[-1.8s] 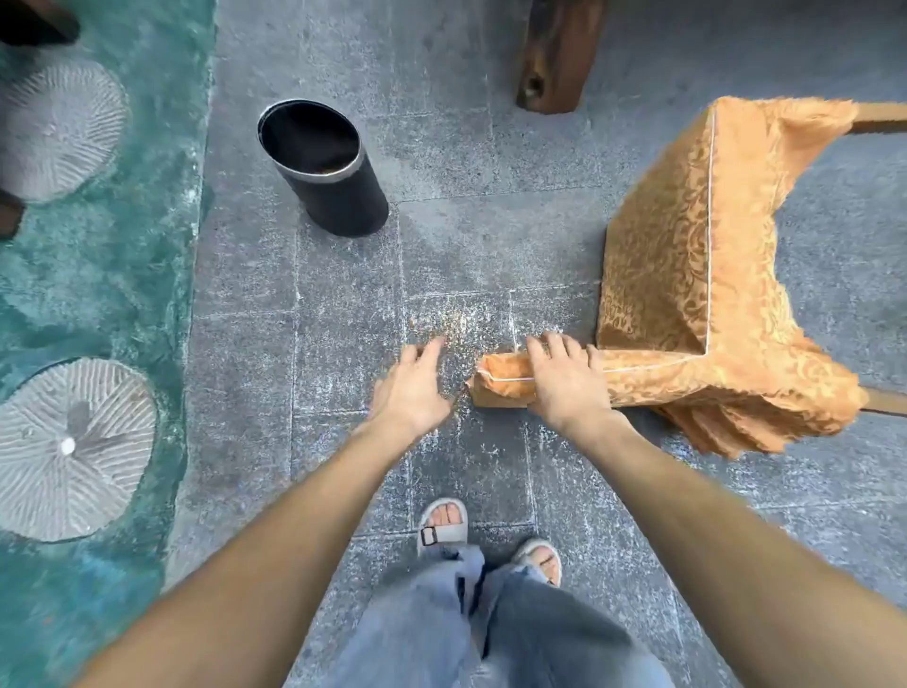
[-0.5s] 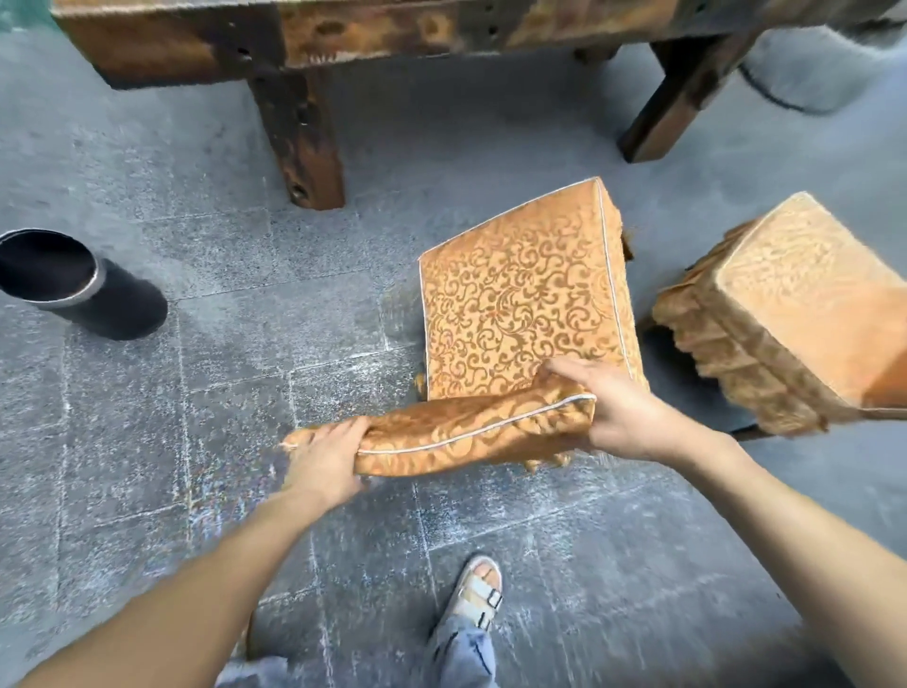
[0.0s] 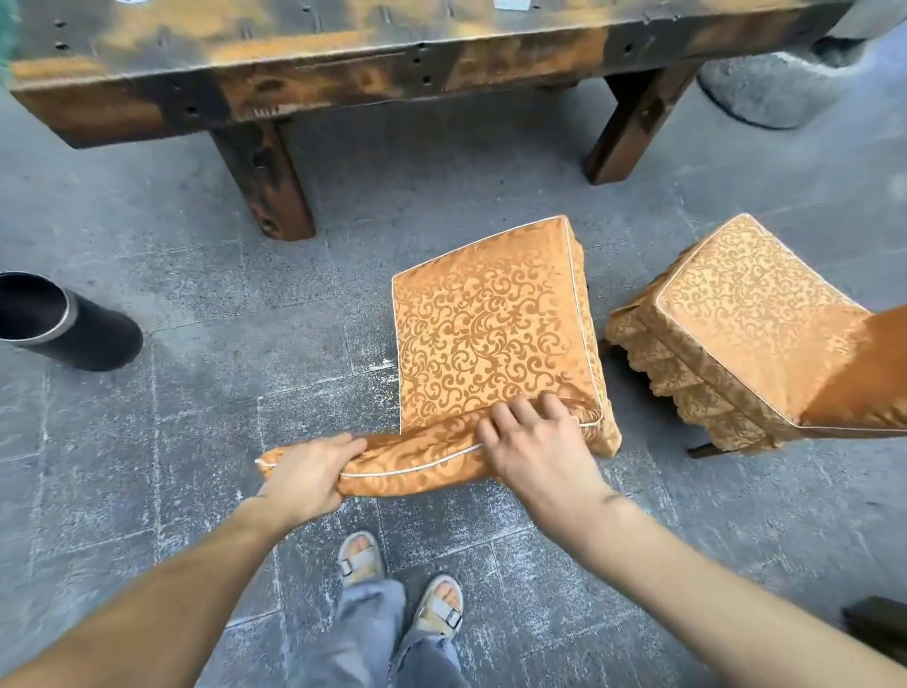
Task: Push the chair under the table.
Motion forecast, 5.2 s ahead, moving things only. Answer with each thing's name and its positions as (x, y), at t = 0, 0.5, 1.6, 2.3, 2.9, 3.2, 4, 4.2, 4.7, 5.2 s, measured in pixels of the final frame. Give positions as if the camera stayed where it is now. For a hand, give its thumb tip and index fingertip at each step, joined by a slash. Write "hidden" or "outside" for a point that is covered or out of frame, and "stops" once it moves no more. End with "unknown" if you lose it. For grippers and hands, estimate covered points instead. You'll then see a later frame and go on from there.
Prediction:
orange fabric-covered chair: (482, 390) (469, 378) (464, 340) (424, 248) (413, 184) (409, 167) (388, 138) (385, 138) (404, 147) (404, 147)
left hand: (340, 487)/(358, 466) (347, 477)/(374, 457) (451, 413)/(431, 374) (363, 244)/(375, 214) (354, 141)/(366, 113) (327, 96)/(341, 77) (301, 53)/(318, 38) (304, 60)/(313, 37) (403, 32)/outside (844, 89)/outside
right hand: (519, 463)/(490, 418) (553, 426)/(529, 420) (601, 355)/(569, 345) (514, 212)/(495, 195) (495, 118)/(473, 100) (476, 84)/(451, 66) (450, 50)/(423, 27) (446, 46)/(423, 20) (525, 12)/outside outside

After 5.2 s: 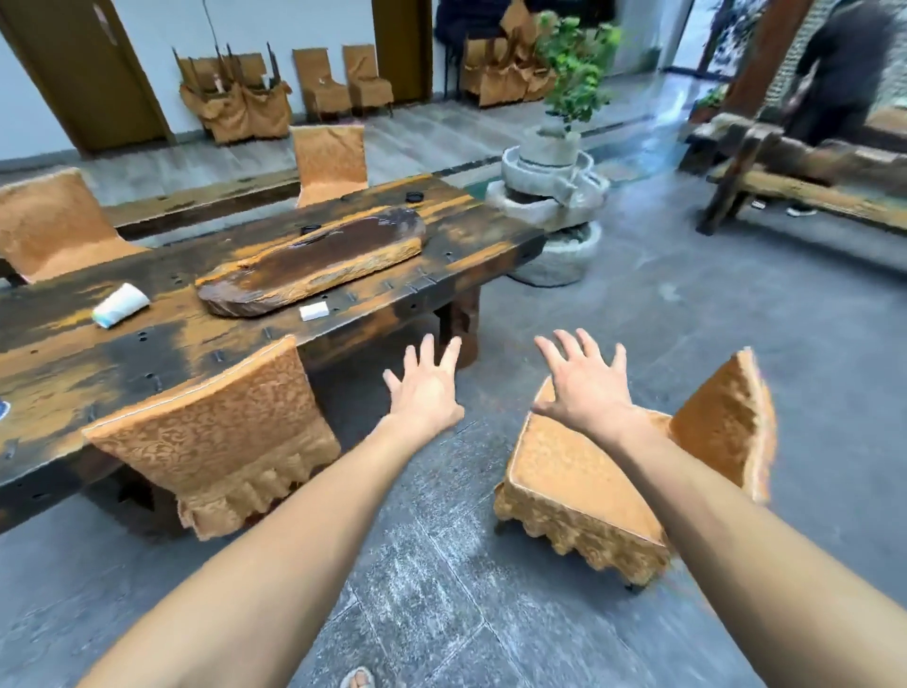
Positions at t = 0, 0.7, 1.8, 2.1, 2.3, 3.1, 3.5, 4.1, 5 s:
orange fabric-covered chair: (631, 475) (631, 475) (631, 475) (630, 468) (619, 475) (604, 474) (560, 459) (510, 435) (436, 407)
left hand: (454, 411)/(450, 339) (858, 569)/(844, 469) (775, 417)/(716, 386) (794, 435)/(714, 417) (807, 445)/(732, 434) (736, 467)/(712, 444) (664, 451)/(638, 430) (568, 405)/(557, 391) (465, 353)/(454, 343)
right hand: (527, 405)/(539, 333) outside (836, 376)/(795, 348) (789, 367)/(750, 355) (783, 376)/(743, 372) (750, 396)/(732, 400) (688, 389)/(667, 387) (613, 355)/(594, 357) (520, 313)/(494, 310)

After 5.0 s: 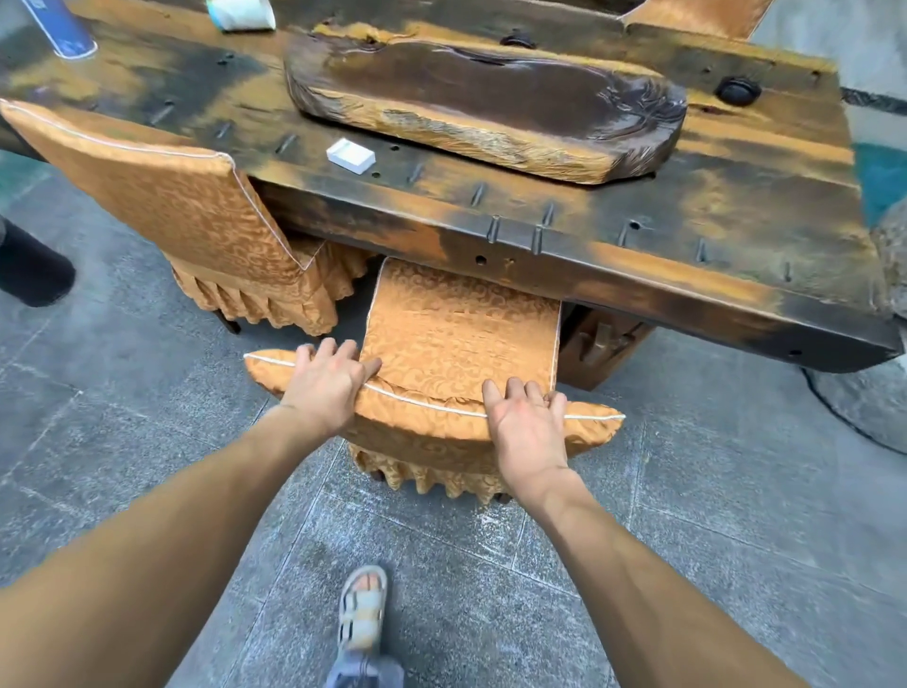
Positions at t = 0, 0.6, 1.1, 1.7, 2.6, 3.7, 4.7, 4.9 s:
orange fabric-covered chair: (446, 390) (474, 342) (485, 345) (485, 349) (485, 349) hidden hidden hidden
left hand: (356, 396)/(376, 364) (398, 240)/(420, 231) (400, 228)/(429, 212) (570, 125)/(557, 97) outside outside outside outside
right hand: (526, 440)/(492, 385) (546, 291)/(521, 259) (549, 275)/(524, 243) (674, 173)/(688, 122) outside outside outside outside

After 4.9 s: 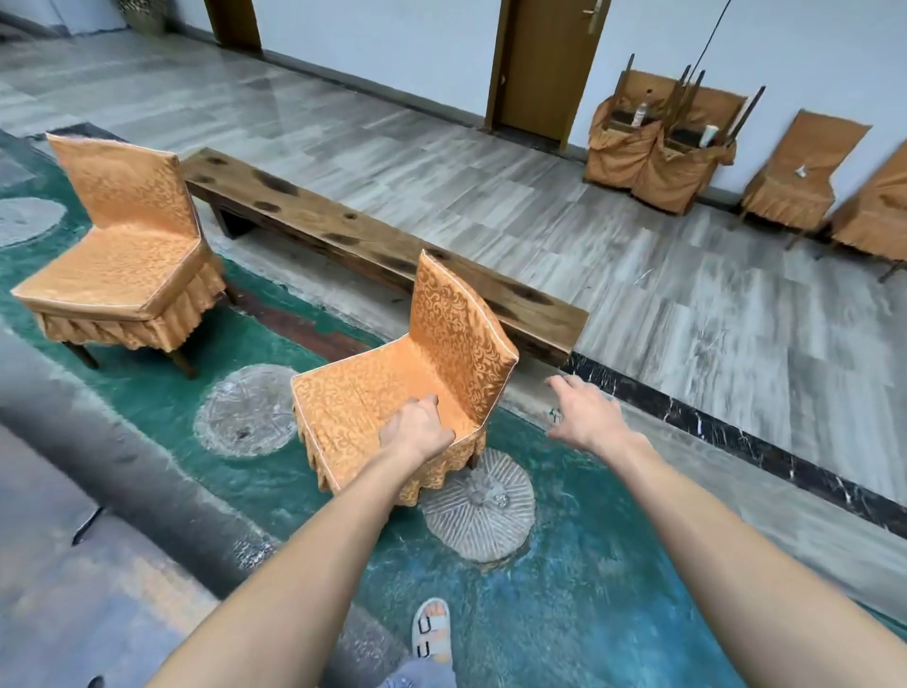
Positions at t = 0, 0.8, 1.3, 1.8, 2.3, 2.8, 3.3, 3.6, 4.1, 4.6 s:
orange fabric-covered chair: (418, 383) (418, 383) (419, 381) (415, 380) (418, 380) (410, 375) (371, 370) (347, 374) (289, 382) (224, 402)
left hand: (447, 433)/(434, 404) (520, 337)/(493, 332) (521, 325)/(493, 331) (501, 338)/(470, 329) (497, 340)/(465, 330) (482, 327)/(460, 330) (429, 334)/(410, 333) (403, 350)/(385, 352) (347, 354)/(328, 357) (275, 368)/(257, 375)
right hand: (550, 435)/(549, 384) (568, 295)/(550, 274) (531, 271)/(504, 259) (485, 277)/(453, 269) (446, 275)/(438, 289) (439, 273)/(432, 285) (393, 276)/(385, 287) (374, 285)/(366, 295) (302, 291)/(295, 300) (212, 310)/(205, 324)

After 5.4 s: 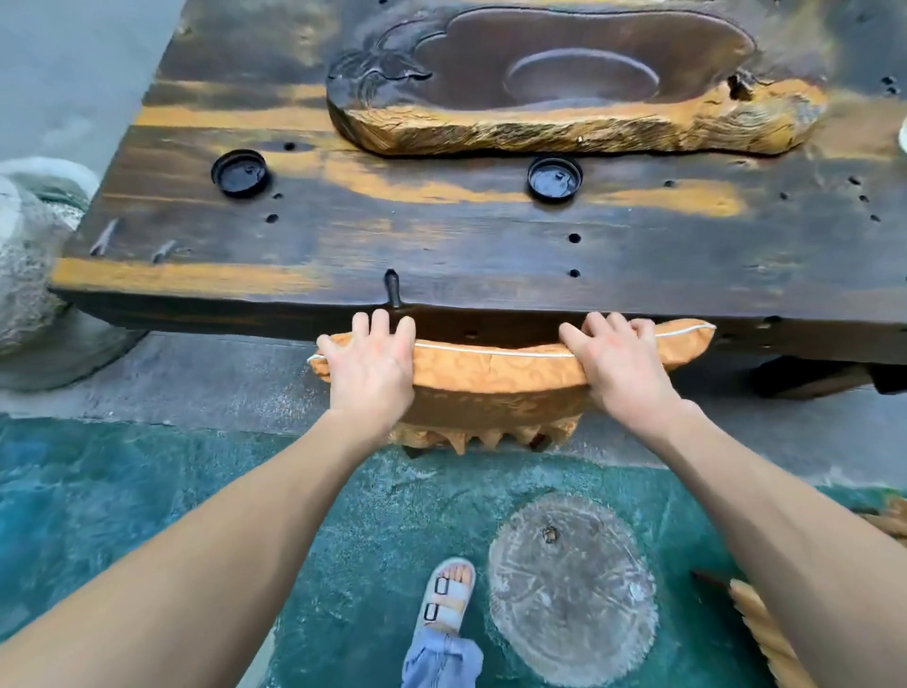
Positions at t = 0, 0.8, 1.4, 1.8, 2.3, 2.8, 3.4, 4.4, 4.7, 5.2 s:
orange fabric-covered chair: (496, 380) (464, 372) (492, 382) stops
orange fabric-covered chair: (772, 631) (772, 631) (772, 631) (772, 631) (772, 631) (772, 631) outside outside outside outside
left hand: (382, 378)/(398, 348) (358, 370)/(369, 319) (518, 443)/(527, 375) outside unknown
right hand: (614, 376)/(580, 344) (542, 385)/(536, 344) (817, 564)/(841, 484) outside unknown

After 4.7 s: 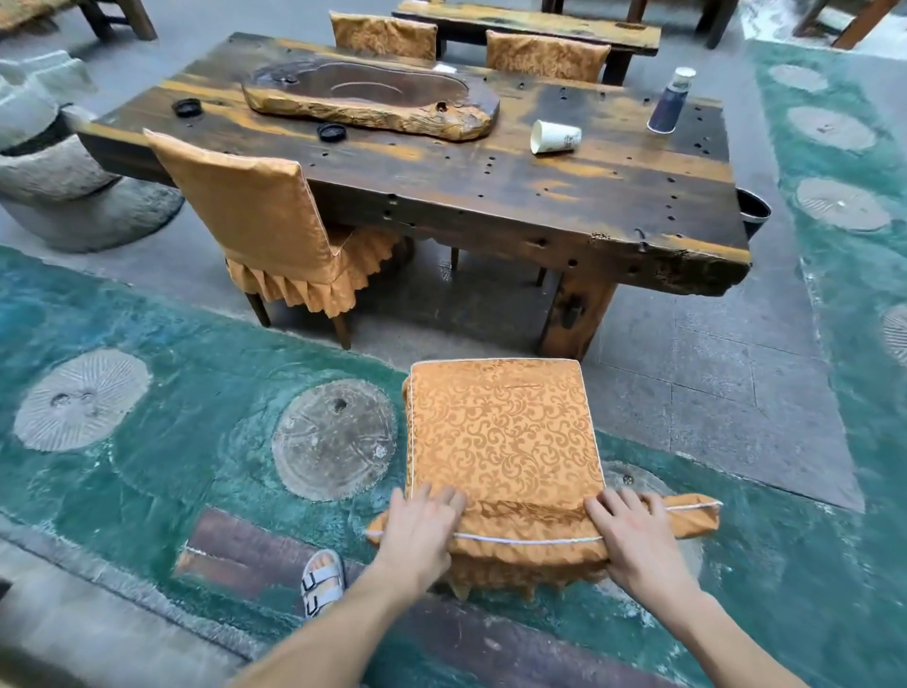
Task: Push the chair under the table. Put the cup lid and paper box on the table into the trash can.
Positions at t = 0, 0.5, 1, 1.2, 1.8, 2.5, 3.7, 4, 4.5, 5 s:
orange fabric-covered chair: (276, 227) (276, 227) (276, 227) (276, 227) (276, 227) (276, 227) (276, 227) (276, 227) (255, 217) (273, 237)
orange fabric-covered chair: (510, 482) (455, 438) (434, 406) (428, 381) (445, 310) (479, 251) (468, 223) (451, 196) (414, 171) (414, 171)
left hand: (430, 535)/(453, 499) (342, 431)/(364, 413) (316, 416)/(340, 394) (317, 370)/(341, 349) (359, 268)/(383, 257) (416, 202)/(432, 195) (430, 219)/(430, 188) (378, 193)/(403, 179) (263, 144)/(282, 127) (244, 155)/(249, 144)
right hand: (629, 581)/(602, 530) (487, 524)/(472, 483) (503, 461)/(497, 415) (487, 424)/(485, 386) (497, 332)/(497, 300) (535, 249)/(537, 219) (503, 240)/(514, 224) (451, 217)/(458, 203) (362, 168)/(367, 156) (315, 142)/(323, 136)

